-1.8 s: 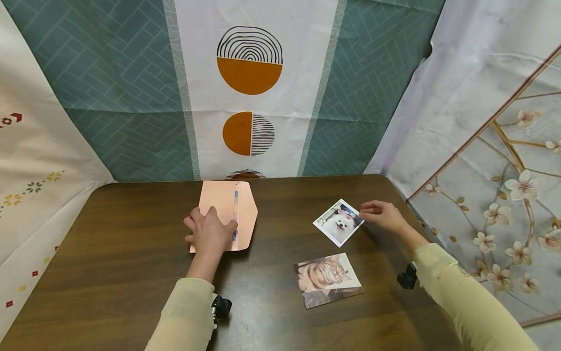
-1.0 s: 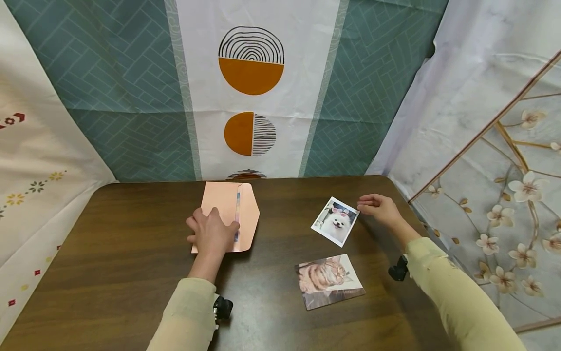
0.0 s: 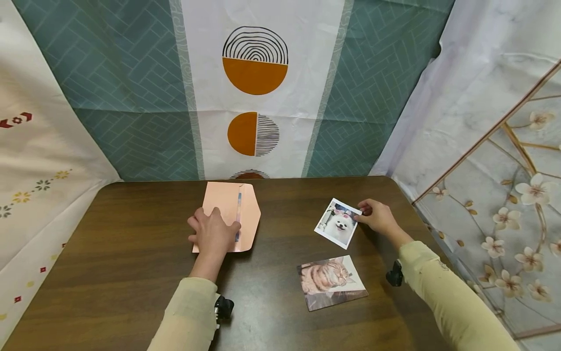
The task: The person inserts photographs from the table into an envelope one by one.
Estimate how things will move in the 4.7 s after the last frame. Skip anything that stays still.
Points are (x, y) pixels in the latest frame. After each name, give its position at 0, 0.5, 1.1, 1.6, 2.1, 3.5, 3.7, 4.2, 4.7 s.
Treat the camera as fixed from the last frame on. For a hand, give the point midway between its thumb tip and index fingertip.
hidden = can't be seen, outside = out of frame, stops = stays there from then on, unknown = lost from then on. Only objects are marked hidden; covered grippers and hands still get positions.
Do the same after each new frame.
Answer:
white dog photo: (338, 223) (338, 223) (338, 220) (328, 204) (299, 204) (262, 215) (262, 214) (261, 214) (255, 212)
right hand: (355, 213) (353, 213) (352, 200) (346, 188) (316, 184) (270, 192) (269, 190) (266, 188) (260, 187)

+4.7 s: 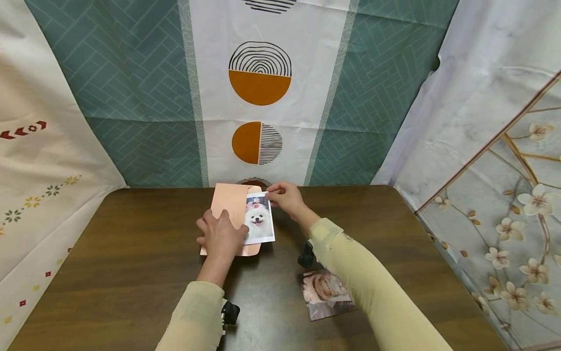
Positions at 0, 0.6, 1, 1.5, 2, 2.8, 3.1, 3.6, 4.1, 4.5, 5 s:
right hand: (263, 194) (255, 198) (257, 197) (251, 196) (248, 198) (247, 199) (250, 206) (247, 207) (249, 208) (269, 201) (300, 220)

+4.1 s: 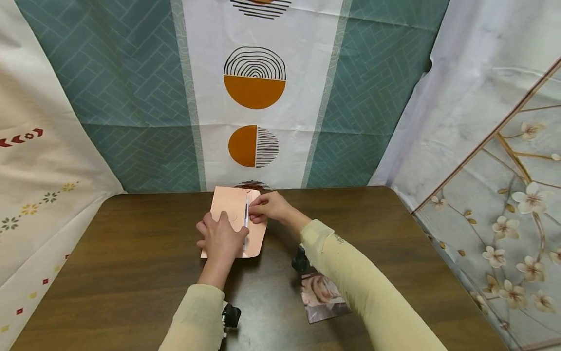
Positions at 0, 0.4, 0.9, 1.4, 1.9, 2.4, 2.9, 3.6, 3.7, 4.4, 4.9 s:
orange cat photo: (323, 297) (323, 297) (323, 297) (323, 297) (323, 297) (322, 287) (308, 272) (293, 258) (294, 258) (294, 256) (297, 253)
right hand: (246, 211) (266, 204) (297, 222) (317, 253) (333, 271) (329, 272) (310, 258) (293, 247) (293, 245) (318, 244) (313, 248)

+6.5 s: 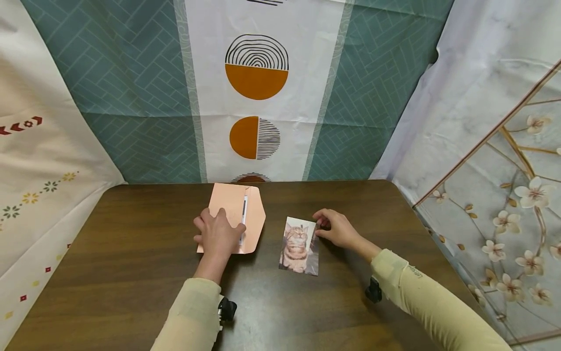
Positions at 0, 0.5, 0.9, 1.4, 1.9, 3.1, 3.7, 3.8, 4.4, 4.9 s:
orange cat photo: (300, 246) (302, 247) (288, 230) (279, 225) (270, 226) (255, 214) stops
left hand: (230, 220) (230, 221) (231, 220) (231, 218) (232, 217) (236, 215) stops
right hand: (313, 227) (308, 221) (302, 204) (285, 197) (274, 200) (254, 192) stops

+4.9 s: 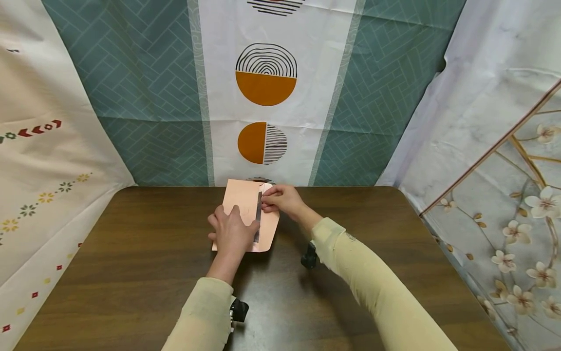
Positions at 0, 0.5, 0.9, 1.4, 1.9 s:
peach envelope: (245, 214) (246, 215) (246, 217) (245, 225) (246, 230)
orange cat photo: (259, 216) (258, 217) (258, 219) (257, 225) (258, 230)
left hand: (245, 214) (245, 215) (245, 218) (244, 227) (244, 229)
right hand: (259, 199) (257, 201) (258, 203) (269, 203) (290, 206)

